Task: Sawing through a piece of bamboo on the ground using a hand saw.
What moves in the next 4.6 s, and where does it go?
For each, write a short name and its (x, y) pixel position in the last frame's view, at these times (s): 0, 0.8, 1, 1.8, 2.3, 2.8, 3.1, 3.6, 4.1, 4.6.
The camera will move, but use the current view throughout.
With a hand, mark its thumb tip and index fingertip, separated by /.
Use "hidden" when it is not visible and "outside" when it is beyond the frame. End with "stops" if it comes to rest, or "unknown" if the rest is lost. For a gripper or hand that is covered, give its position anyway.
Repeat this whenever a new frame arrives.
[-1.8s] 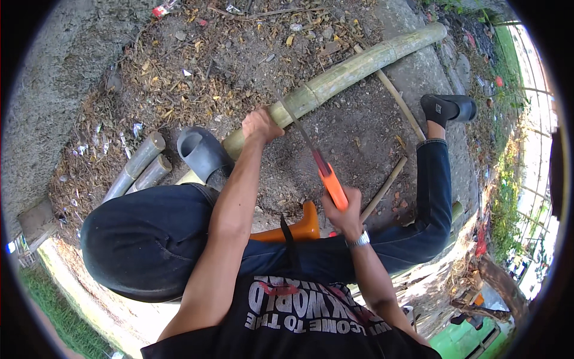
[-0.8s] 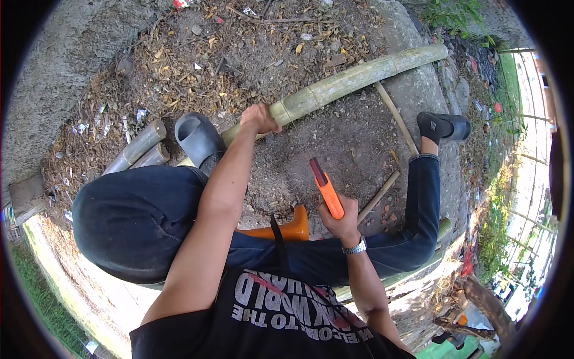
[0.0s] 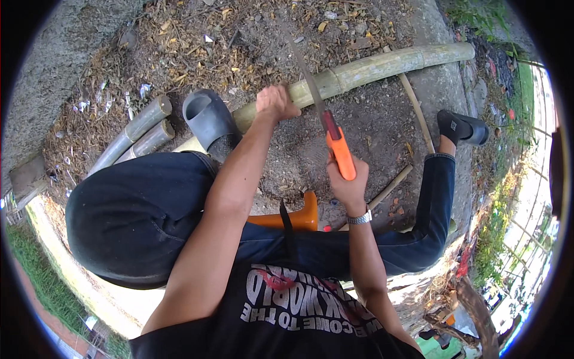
hand saw with orange handle: (328, 121) (337, 165) (346, 209) (338, 138) (332, 158) (327, 108) (342, 198) (323, 109) (328, 136) (344, 194)
right hand: (326, 162)/(331, 164) (338, 202)/(342, 204) (345, 241)/(349, 241) (337, 183)/(339, 178) (338, 195)/(341, 197) (334, 150)/(339, 156) (341, 225)/(343, 223) (330, 151)/(338, 151) (332, 169)/(337, 171) (344, 216)/(346, 217)

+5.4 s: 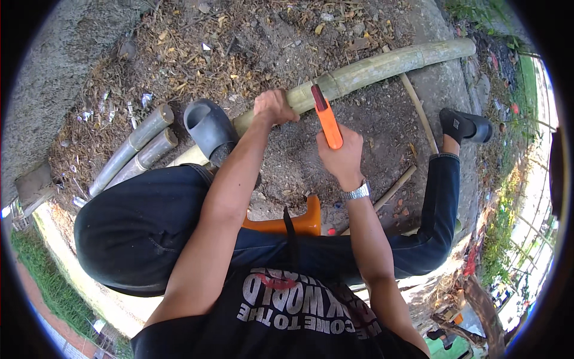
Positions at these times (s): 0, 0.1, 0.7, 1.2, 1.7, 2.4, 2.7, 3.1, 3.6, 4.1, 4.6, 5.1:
hand saw with orange handle: (318, 97) (313, 94) (344, 195) (333, 128) (337, 144) (335, 175) (325, 97) (353, 130) (338, 174) (329, 151) (338, 116) (341, 107)
long green bamboo pole: (329, 87) (323, 84) (321, 85) (321, 85) (320, 80) (319, 80) (320, 77) (320, 76) (319, 78) (319, 82) (323, 72) (320, 83)
left hand: (296, 115)/(279, 96) (293, 114)/(275, 95) (293, 114)/(275, 94) (289, 113)/(270, 94) (292, 109)/(273, 88) (285, 111)/(270, 95) (285, 108)/(269, 90) (286, 107)/(270, 88) (285, 108)/(269, 88) (283, 108)/(268, 89) (281, 104)/(266, 88) (290, 109)/(274, 90)
right hand: (324, 135)/(329, 136) (321, 131)/(326, 131) (341, 222)/(346, 226) (348, 154)/(348, 149) (340, 184)/(344, 184) (336, 204)/(338, 204) (344, 134)/(346, 133) (355, 174)/(358, 174) (341, 213)/(345, 215) (334, 187)/(337, 185) (361, 141)/(360, 143) (341, 158)/(348, 160)

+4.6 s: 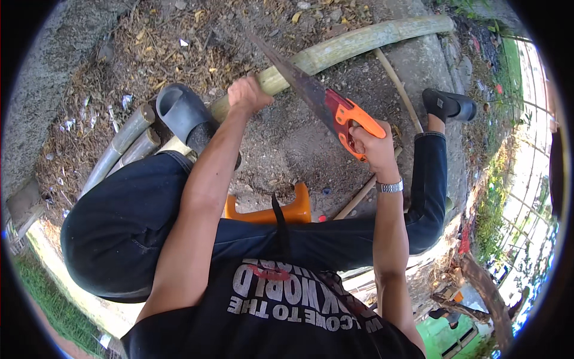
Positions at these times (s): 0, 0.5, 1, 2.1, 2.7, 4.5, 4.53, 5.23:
hand saw with orange handle: (325, 102) (329, 92) (309, 120) (308, 114) (313, 133) (301, 90) (317, 106) (267, 66)
left hand: (267, 95)/(252, 80) (276, 100)/(260, 81) (275, 102)/(259, 82) (270, 91)/(258, 71) (267, 88)/(253, 64) (265, 91)/(254, 71) (265, 89)/(253, 69) (255, 77)/(248, 70)
right hand: (349, 126)/(348, 128) (330, 142)/(338, 144) (318, 156)/(322, 157) (315, 153)/(317, 151) (322, 171)/(324, 170) (331, 145)/(332, 146) (337, 156)/(338, 156) (280, 111)/(282, 106)

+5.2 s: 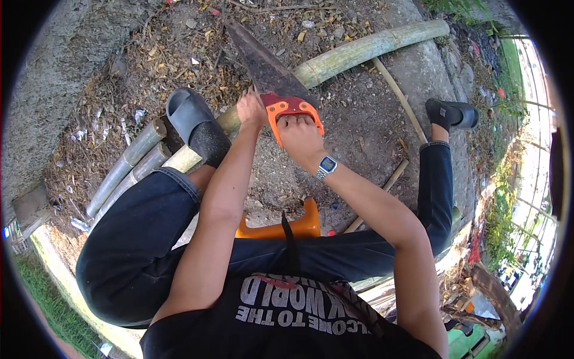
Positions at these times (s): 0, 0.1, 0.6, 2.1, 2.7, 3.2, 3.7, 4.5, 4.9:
hand saw with orange handle: (274, 85) (283, 93) (280, 95) (341, 177) (307, 111) (299, 111) (324, 163) (318, 136) (332, 178)
long green bamboo pole: (309, 74) (311, 75) (304, 72) (304, 77) (307, 81) (303, 81) (289, 82) (305, 81) (301, 80)
left hand: (263, 96)/(255, 90) (264, 96)/(256, 88) (269, 101)/(257, 89) (270, 106)/(257, 89) (277, 110)/(259, 90) (272, 111)/(255, 89) (270, 106)/(254, 86) (276, 112)/(258, 90) (275, 114)/(255, 96)
right hand: (287, 129)/(288, 124) (293, 134)/(294, 129) (300, 144)/(300, 133) (345, 200)/(345, 201) (321, 149)/(327, 152) (309, 155)/(312, 155) (333, 194)/(332, 187) (323, 171)/(324, 168) (338, 213)/(337, 209)

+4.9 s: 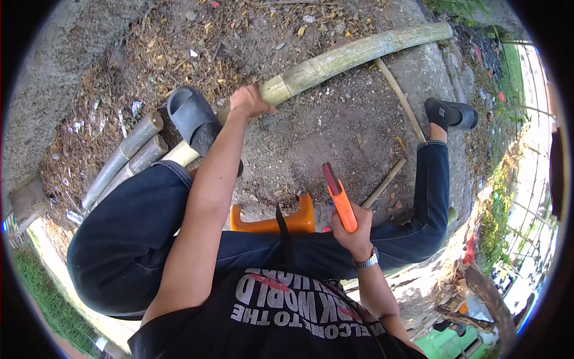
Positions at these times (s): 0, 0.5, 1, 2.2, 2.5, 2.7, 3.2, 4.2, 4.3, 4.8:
hand saw with orange handle: (330, 175) (301, 99) (343, 181) (315, 124) (334, 142) (343, 159) (317, 109) (342, 181) (344, 182) (343, 102)
right hand: (336, 210)/(335, 206) (311, 132)/(315, 133) (349, 217)/(351, 218) (327, 160)/(329, 160) (346, 180)/(346, 173) (352, 197)/(352, 191) (334, 144)/(338, 147) (349, 219)/(350, 219) (348, 219)/(350, 218) (359, 143)/(362, 142)

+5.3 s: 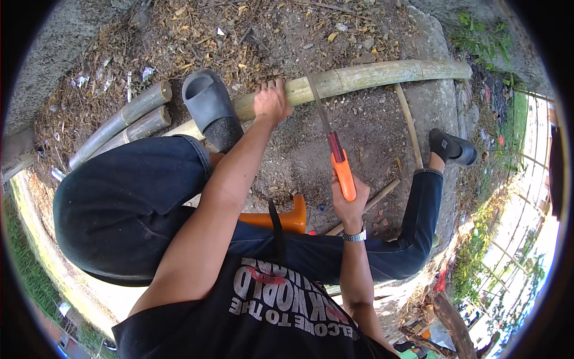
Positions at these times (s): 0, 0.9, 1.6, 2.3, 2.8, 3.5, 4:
hand saw with orange handle: (334, 142) (324, 107) (349, 139) (336, 143) (338, 154) (313, 92) (311, 112)
left hand: (290, 105)/(277, 84) (291, 108)/(277, 89) (291, 107)/(285, 80) (280, 94)/(277, 70) stops
right hand: (335, 176)/(337, 176) (328, 139)/(333, 143) (351, 182)/(353, 177) (338, 180)/(340, 179) (338, 191)/(342, 192) (317, 124)/(322, 129) (312, 147)/(314, 148)

